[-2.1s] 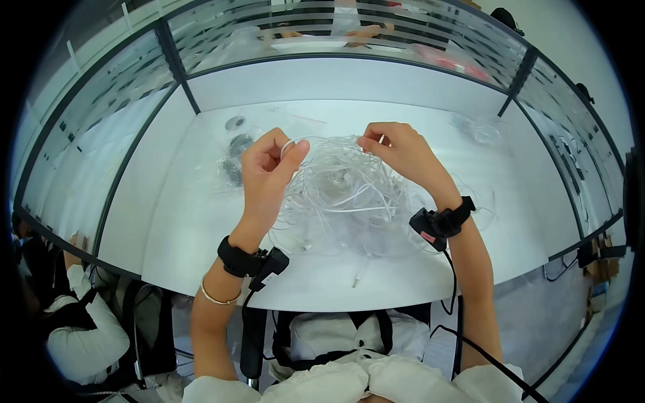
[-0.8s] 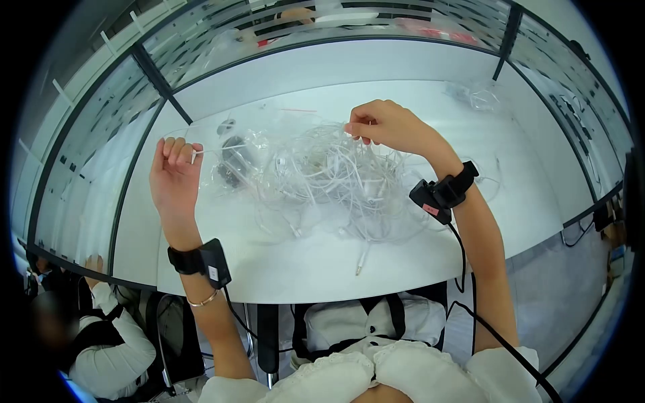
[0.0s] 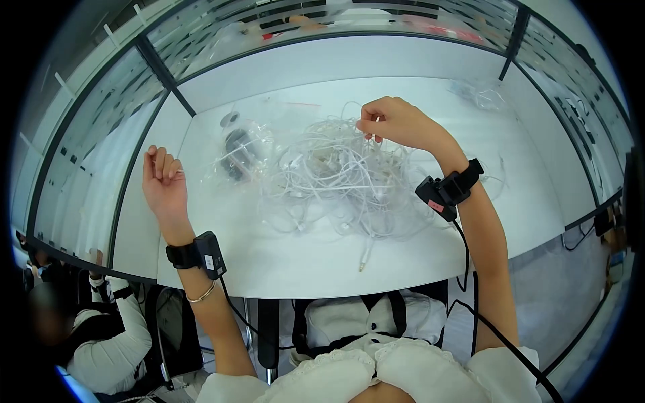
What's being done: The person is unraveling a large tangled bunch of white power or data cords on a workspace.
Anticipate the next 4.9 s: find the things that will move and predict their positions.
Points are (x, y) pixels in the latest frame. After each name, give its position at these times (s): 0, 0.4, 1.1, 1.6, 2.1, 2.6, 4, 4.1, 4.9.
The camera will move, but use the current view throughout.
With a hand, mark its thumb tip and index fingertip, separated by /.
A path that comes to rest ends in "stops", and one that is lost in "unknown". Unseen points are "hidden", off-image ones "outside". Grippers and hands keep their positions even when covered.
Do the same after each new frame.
tangled bunch of white cords: (340, 175) (333, 181) (332, 171) (326, 167) (319, 182) (325, 191) stops
left hand: (147, 152)/(151, 155) (130, 125)/(139, 125) (146, 41)/(159, 44) (136, 65)/(149, 68) (151, 57)/(166, 60) (191, 60)/(208, 65) (296, 155)/(294, 149) (293, 154)/(290, 151) (315, 157)/(311, 160)
right hand: (360, 124)/(371, 133) (347, 134)/(351, 132) (314, 235)/(319, 223) (320, 220)/(330, 214) (280, 159)/(283, 153) (306, 178)/(308, 174) (306, 144)/(300, 131) (313, 138)/(304, 127) (319, 173)/(325, 165)

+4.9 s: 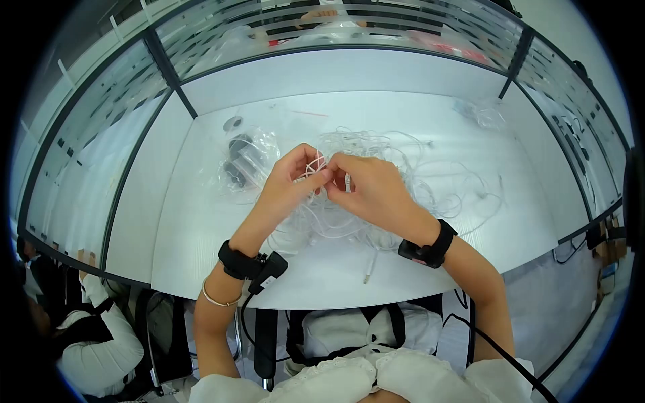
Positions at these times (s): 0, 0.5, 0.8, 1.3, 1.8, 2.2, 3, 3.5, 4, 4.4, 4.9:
tangled bunch of white cords: (340, 199) (351, 186) (353, 184) (345, 191) (350, 186) stops
left hand: (330, 169)/(325, 171) (307, 152)/(305, 159) (317, 159)/(312, 163) (314, 153)/(310, 158) (300, 150)/(297, 157) (304, 150)/(299, 156) (286, 146)/(287, 151) (237, 135)/(238, 140) (260, 151)/(263, 128) (303, 191)/(306, 181) (290, 158)/(282, 160)
right hand: (332, 185)/(338, 177) (403, 153)/(414, 153) (414, 176)/(411, 154) (347, 167)/(349, 164) (500, 110)/(495, 118) (445, 138)/(445, 125) (500, 102)/(496, 103) (585, 140)/(577, 131) (580, 141)/(572, 135) (572, 131)/(564, 129) (502, 138)/(499, 142)

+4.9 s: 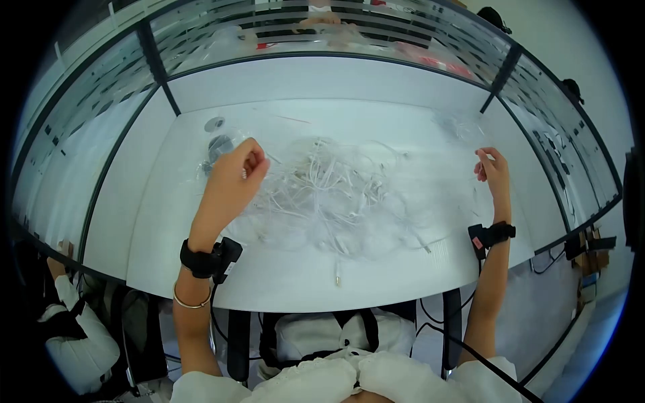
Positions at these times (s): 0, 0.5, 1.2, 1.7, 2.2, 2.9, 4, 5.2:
tangled bunch of white cords: (324, 191) (318, 191) (289, 190) (306, 192) (310, 194) (302, 197) (311, 193) (307, 195)
left hand: (267, 161)/(259, 163) (266, 155)/(257, 159) (246, 146)/(244, 153) (271, 162)/(265, 155) (270, 157)/(261, 139) (245, 147)/(249, 137) (245, 155)/(239, 154) (237, 131)/(237, 167)
right hand: (479, 151)/(476, 154) (477, 151)/(477, 152) (298, 206)/(304, 203) (325, 154)/(330, 160) (332, 172)/(341, 169) (318, 197)/(309, 193) (351, 119)/(350, 144) (344, 192)/(308, 176)

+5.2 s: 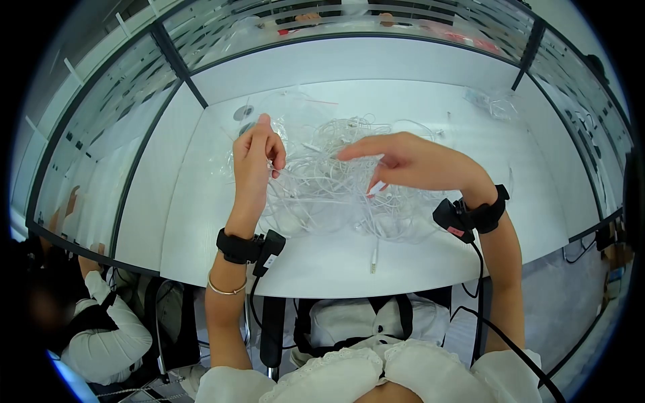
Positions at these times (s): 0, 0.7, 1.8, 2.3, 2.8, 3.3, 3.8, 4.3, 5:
tangled bunch of white cords: (343, 177) (344, 178) (347, 179) (355, 172) (358, 173) (355, 177) (359, 175) stops
left hand: (266, 115)/(268, 152) (250, 113)/(265, 148) (305, 136)/(307, 148) (300, 146)/(293, 113) (278, 138)/(288, 137) (253, 139)/(259, 139) (296, 148)/(301, 134) (319, 155)/(315, 146) (293, 134)/(295, 143)
right hand: (381, 173)/(343, 157) (350, 162)/(351, 154) (348, 153)/(364, 162) (421, 69)/(437, 98) (570, 63)/(564, 75) (607, 112)/(604, 132) (588, 90)/(586, 102) (601, 112)/(598, 110) (599, 111)/(594, 99)

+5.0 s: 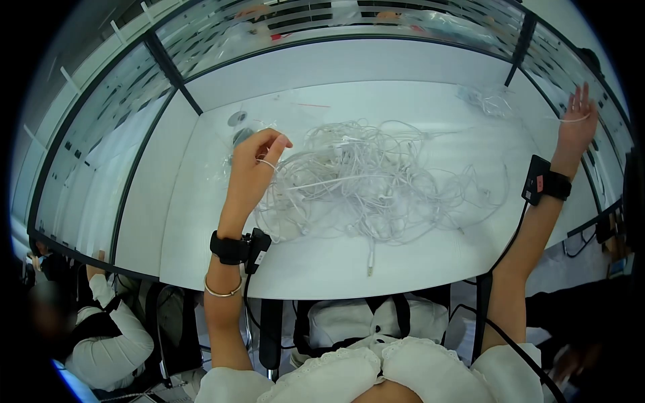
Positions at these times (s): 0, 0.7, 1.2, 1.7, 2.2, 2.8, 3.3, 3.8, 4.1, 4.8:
tangled bunch of white cords: (353, 177) (351, 177) (362, 179) (382, 181) (373, 178) (371, 177) (377, 180) (379, 180) (382, 182) (387, 186)
left hand: (282, 140)/(284, 147) (290, 182)/(296, 149) (347, 153)/(361, 126) (394, 143)/(392, 145) (351, 100)/(346, 108) (363, 116)/(359, 122) (366, 132)/(362, 135) (374, 136)/(371, 138) (384, 137)/(381, 140) (390, 150)/(380, 149)
right hand: (593, 103)/(587, 90) (540, 70)/(528, 62) (571, 75)/(557, 57) (568, 95)/(558, 88) (539, 89)/(529, 83) (487, 69)/(474, 60) (392, 121)/(387, 128) (403, 127)/(402, 125) (404, 133)/(402, 130) (404, 88)/(397, 95)

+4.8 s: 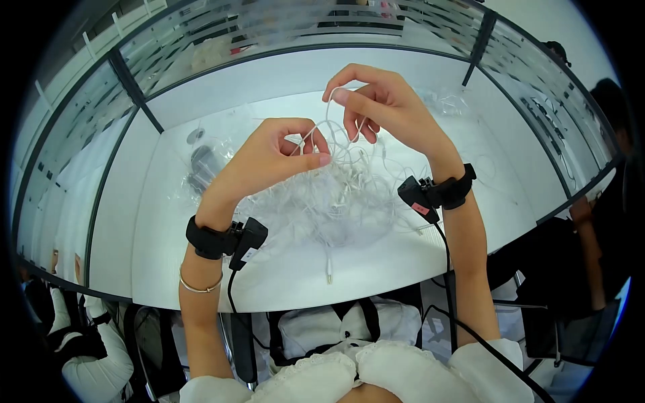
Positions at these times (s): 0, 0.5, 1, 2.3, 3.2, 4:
tangled bunch of white cords: (328, 195) (325, 192) (327, 191) (339, 193) (345, 190) (349, 189)
left hand: (329, 160)/(321, 159) (306, 116)/(301, 150) (308, 126)/(309, 149) (334, 182)/(346, 166) (322, 172)/(316, 171) (344, 145)/(339, 141)
right hand: (337, 97)/(332, 104) (346, 91)/(348, 120) (358, 95)/(355, 97) (384, 70)/(377, 72) (388, 72)/(381, 73) (377, 84)/(369, 87)

